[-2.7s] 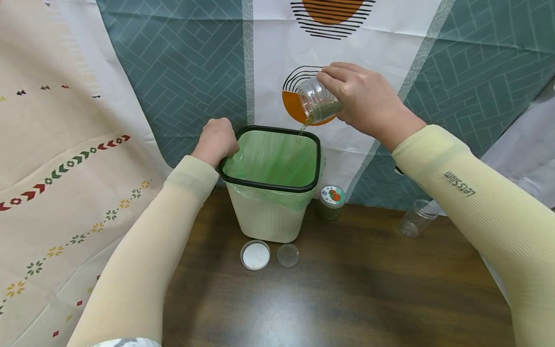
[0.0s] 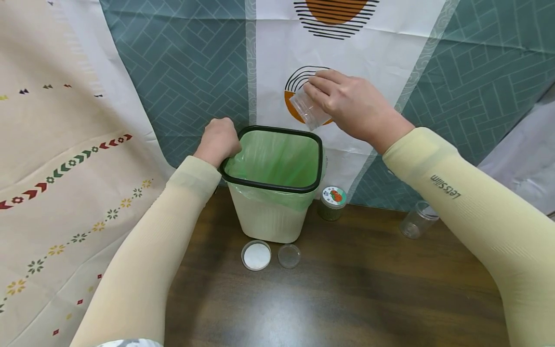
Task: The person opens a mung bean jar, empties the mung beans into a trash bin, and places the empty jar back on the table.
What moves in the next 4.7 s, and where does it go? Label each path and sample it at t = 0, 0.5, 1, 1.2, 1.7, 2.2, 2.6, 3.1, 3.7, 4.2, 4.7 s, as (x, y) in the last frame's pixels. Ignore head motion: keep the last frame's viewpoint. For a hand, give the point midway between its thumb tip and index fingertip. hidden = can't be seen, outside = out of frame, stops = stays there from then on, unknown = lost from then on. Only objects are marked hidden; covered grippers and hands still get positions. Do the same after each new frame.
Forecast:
clear plastic mung bean jar: (315, 103) (316, 104) (317, 106) (319, 107) (321, 115) (340, 116) (375, 113) (399, 135) (390, 189) (390, 208) (388, 214)
right hand: (316, 98) (317, 99) (318, 98) (320, 103) (321, 115) (336, 121) (370, 118) (391, 141) (389, 191) (390, 209) (387, 215)

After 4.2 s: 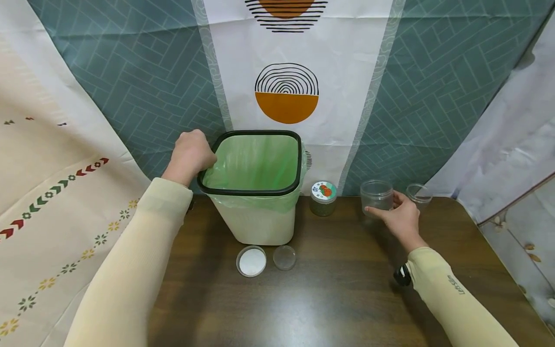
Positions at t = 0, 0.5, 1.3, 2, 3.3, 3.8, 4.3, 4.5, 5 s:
left hand: (203, 158) (203, 157) (202, 156) (201, 158) (258, 182) (296, 230) (308, 259) (308, 265) (310, 272)
right hand: (379, 199) (377, 205) (377, 212) (386, 205) (369, 192) (357, 196) (349, 196) (345, 197) (335, 200)

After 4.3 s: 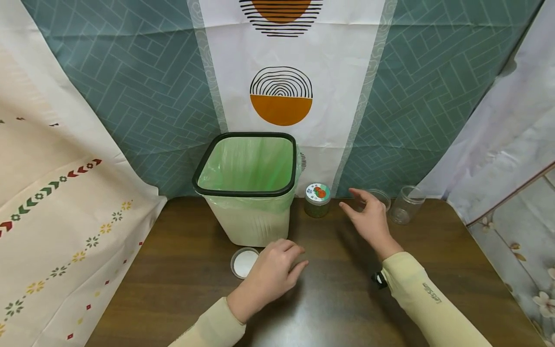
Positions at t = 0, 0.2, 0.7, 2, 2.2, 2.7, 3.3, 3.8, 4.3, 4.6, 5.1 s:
clear plastic mung bean jar: (317, 202) (317, 202) (317, 202) (333, 212) (336, 220) (321, 231) (322, 246) stops
round jar lid with orange fruit label: (318, 193) (318, 193) (318, 193) (335, 203) (337, 212) (321, 224) (315, 241) (307, 236) stops
left hand: (303, 259) (303, 265) (305, 272) (297, 259) (295, 248) (305, 233) (316, 238) (309, 234) (312, 242) (310, 242) (308, 237)
right hand: (343, 196) (338, 198) (329, 200) (333, 207) (336, 214) (322, 227) (313, 243) (313, 247) stops

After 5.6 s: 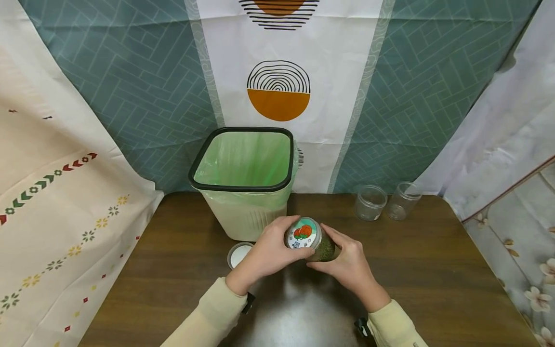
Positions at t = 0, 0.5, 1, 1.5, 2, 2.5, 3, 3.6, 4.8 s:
clear plastic mung bean jar: (316, 241) (315, 241) (314, 241) (313, 241) (312, 247) (313, 250) (312, 248) (311, 247) (332, 226)
round jar lid with orange fruit label: (303, 233) (302, 233) (301, 234) (301, 234) (299, 239) (299, 244) (296, 240) (292, 239) (213, 254)
left hand: (303, 233) (304, 230) (303, 233) (306, 233) (302, 235) (302, 246) (301, 243) (299, 242) (215, 252)
right hand: (312, 245) (311, 244) (311, 244) (310, 245) (309, 249) (309, 251) (308, 251) (307, 250) (333, 231)

